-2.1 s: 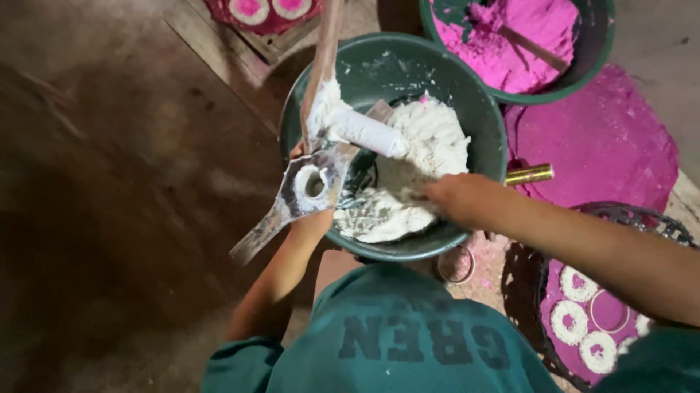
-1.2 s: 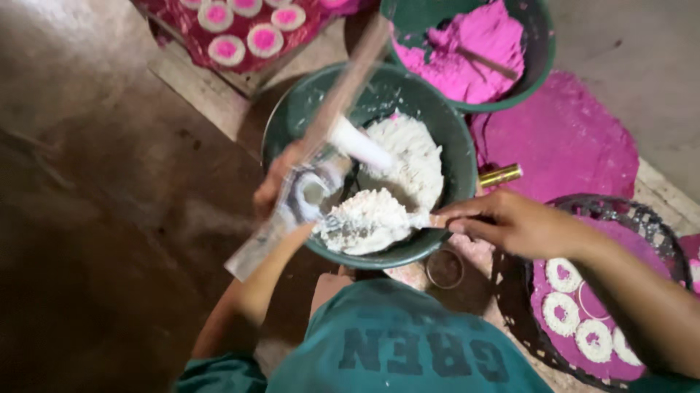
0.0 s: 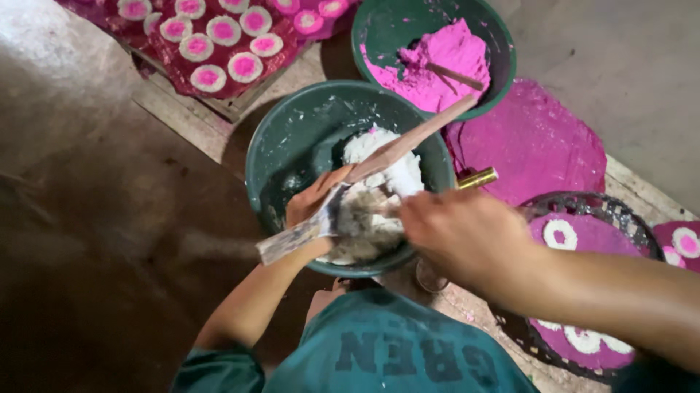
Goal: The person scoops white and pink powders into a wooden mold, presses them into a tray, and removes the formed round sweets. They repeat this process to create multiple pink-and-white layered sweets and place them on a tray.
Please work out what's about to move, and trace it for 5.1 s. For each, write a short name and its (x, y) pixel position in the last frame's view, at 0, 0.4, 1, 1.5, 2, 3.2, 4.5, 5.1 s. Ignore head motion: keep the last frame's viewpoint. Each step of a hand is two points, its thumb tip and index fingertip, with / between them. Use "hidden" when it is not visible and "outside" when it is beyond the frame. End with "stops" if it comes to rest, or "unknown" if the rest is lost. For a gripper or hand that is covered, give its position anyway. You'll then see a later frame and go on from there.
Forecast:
wooden press with white dough: (355, 196) (310, 174) (338, 160) (364, 187) (341, 197) (312, 161) (551, 360) (679, 372)
wooden spatula with white dough: (392, 210) (391, 192) (390, 201) (385, 199) (386, 204) (367, 224) (356, 240) (356, 240)
black woven tray with pink liner: (580, 286) (580, 286) (580, 286) (580, 286) (580, 286) (580, 286) (580, 286) (486, 277)
left hand: (351, 217)/(350, 172) (337, 186)/(321, 158) (357, 185)/(339, 155) (359, 199)/(352, 159) (340, 215)/(341, 183) (331, 177)/(302, 142) (518, 372)/(535, 343) (409, 303)/(396, 263)
right hand: (434, 232)/(428, 218) (448, 223)/(433, 195) (401, 215)/(397, 196) (400, 219)/(388, 205) (427, 226)/(416, 210) (386, 239)/(377, 222) outside/(603, 341) outside/(613, 367)

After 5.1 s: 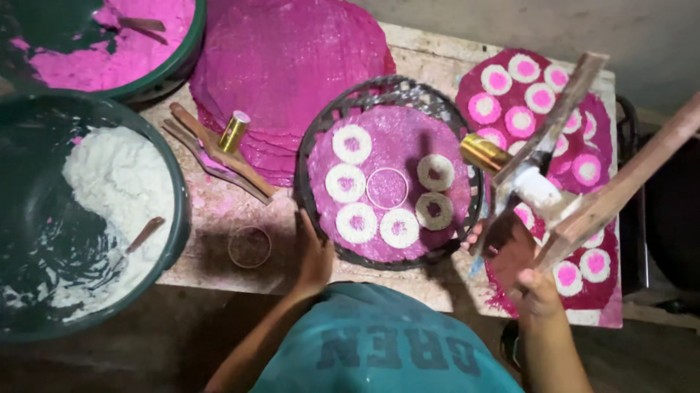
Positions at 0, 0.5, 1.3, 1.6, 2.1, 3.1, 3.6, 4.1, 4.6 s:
wooden press with white dough: (544, 199) (467, 203) (443, 201) (423, 196) (430, 191) (548, 241) (557, 264) (555, 266) (551, 267)
black woven tray with pink liner: (388, 175) (400, 188) (412, 200) stops
thin pale ring: (387, 188) (387, 188) (387, 188) (387, 188) (387, 188) (406, 190) (402, 195) (412, 195) (412, 195)
left hand: (328, 236)/(298, 206) (348, 142)/(354, 113) (377, 132)/(391, 124) (356, 122)/(368, 126) (363, 122)/(380, 126) (419, 212)/(418, 182) (414, 198)/(410, 198) (410, 201)/(408, 195) (406, 220)/(391, 174)
right hand: (523, 277)/(495, 218) (513, 259)/(454, 235) (497, 223)/(475, 244) (471, 220)/(461, 255) (466, 214)/(461, 234) (575, 287)/(530, 267) (571, 320)/(513, 282) (563, 324)/(515, 281) (557, 319)/(516, 280)

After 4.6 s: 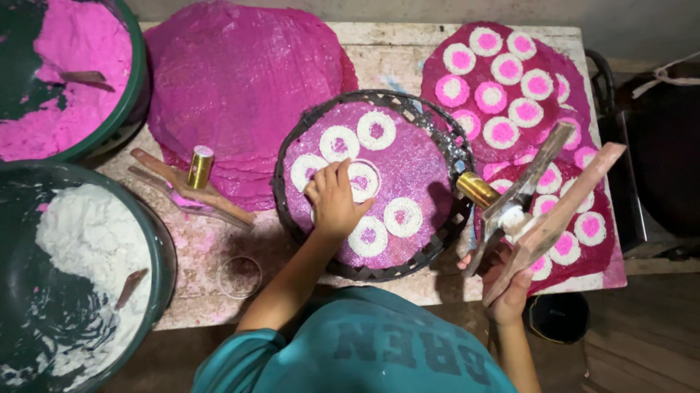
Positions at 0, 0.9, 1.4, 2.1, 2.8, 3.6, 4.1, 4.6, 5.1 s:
wooden press with white dough: (523, 221) (527, 218) (412, 191) (403, 158) (415, 165) (525, 213) (365, 77) (232, 69) (228, 102)
thin pale ring: (360, 180) (395, 160) hidden hidden hidden (391, 166) (238, 226) (257, 227) (262, 251)
left hand: (373, 201)/(347, 158) (394, 186)/(386, 175) (347, 120)/(398, 113) (351, 112)/(361, 121) (370, 120)/(389, 125) (387, 198)/(389, 130) (259, 249)/(218, 198) (280, 232)/(256, 204) (375, 188)/(374, 185)
right hand: (533, 273)/(492, 239) (536, 280)/(493, 244) (473, 213)/(447, 240) (449, 177)/(461, 205) (472, 189)/(475, 214) (548, 254)/(501, 249) (392, 132)/(389, 132) (269, 96)/(281, 66) (495, 185)/(498, 179)

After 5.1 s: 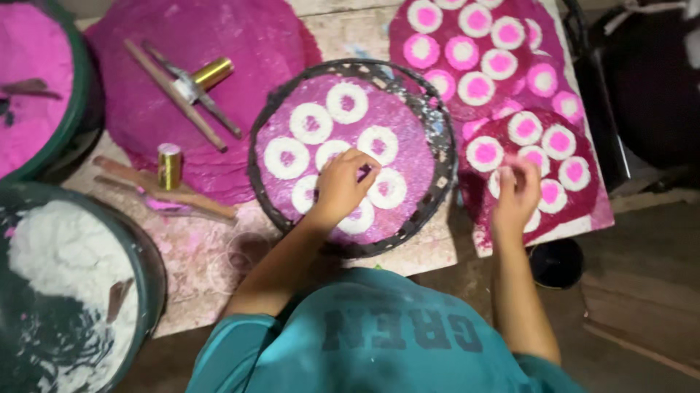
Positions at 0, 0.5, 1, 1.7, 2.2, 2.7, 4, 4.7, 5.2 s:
wooden press with pink dough: (166, 192) (166, 192) (166, 192) (166, 192) (166, 192) (166, 192) (166, 192) (108, 139) (321, 138)
left hand: (377, 172)/(376, 169) (379, 174)/(382, 170) (374, 177)/(386, 165) (371, 178)/(381, 168) (377, 178)/(384, 167) (377, 176)/(386, 167) (182, 207)/(174, 192) (101, 167)/(109, 125) (252, 68)/(274, 82)
right hand: (503, 166)/(507, 159) (506, 208)/(507, 201) (489, 197)/(489, 190) (488, 195)/(488, 190) (469, 194)/(469, 188) (479, 197)/(478, 191) (234, 165)/(224, 151) (235, 129)/(234, 131) (386, 125)/(396, 161)

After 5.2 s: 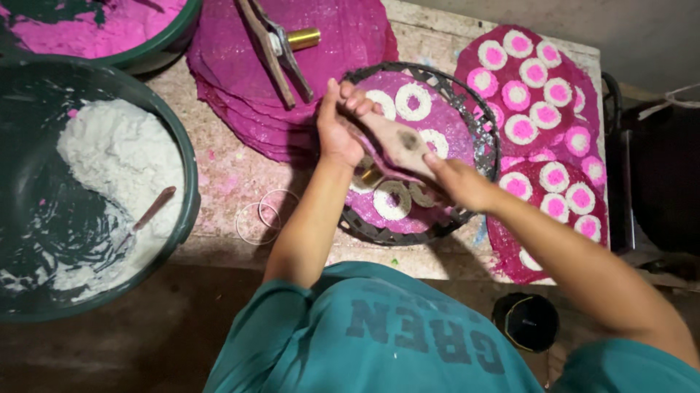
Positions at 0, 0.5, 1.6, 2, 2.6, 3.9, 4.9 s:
wooden press with pink dough: (394, 147) (397, 148) (387, 117) (396, 107) (368, 108) outside outside
wooden spatula with pink dough: (151, 4) (151, 4) (151, 4) (151, 4) (151, 4) hidden outside
left hand: (330, 84)/(344, 100) (336, 88)/(344, 104) (329, 43)/(334, 67) (343, 45)/(348, 66) (359, 151)/(372, 114) (25, 241)/(53, 223) outside
right hand: (432, 157)/(432, 192) (420, 160)/(423, 181) (422, 127)/(421, 156) (424, 123)/(430, 133) (404, 150)/(400, 136) outside (21, 10)/outside

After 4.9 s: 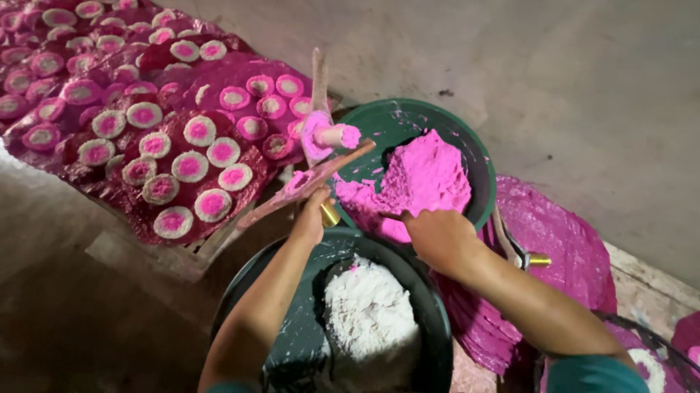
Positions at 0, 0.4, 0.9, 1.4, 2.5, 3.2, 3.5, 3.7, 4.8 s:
wooden press with pink dough: (310, 169) (313, 168) (307, 172) (387, 257) (394, 269) (427, 315) (387, 304) (412, 317) (362, 273)
wooden spatula with pink dough: (394, 216) (385, 211) (400, 207) (466, 256) (461, 286) (460, 320) (495, 313) (454, 309) (451, 300)
left hand: (325, 191)/(327, 186) (325, 187)/(325, 182) (321, 191)/(321, 189) (382, 276)/(380, 248) (406, 284)/(390, 257) (434, 335)/(435, 302) (411, 338)/(406, 315) (426, 342)/(421, 308) (373, 306)/(370, 291)
right hand: (413, 237)/(409, 224) (396, 225)/(385, 212) (420, 232)/(398, 207) (531, 305)/(507, 275) (512, 350)/(497, 315) (513, 372)/(483, 345) (599, 392)/(550, 357) (523, 375)/(499, 351) (527, 357)/(497, 333)

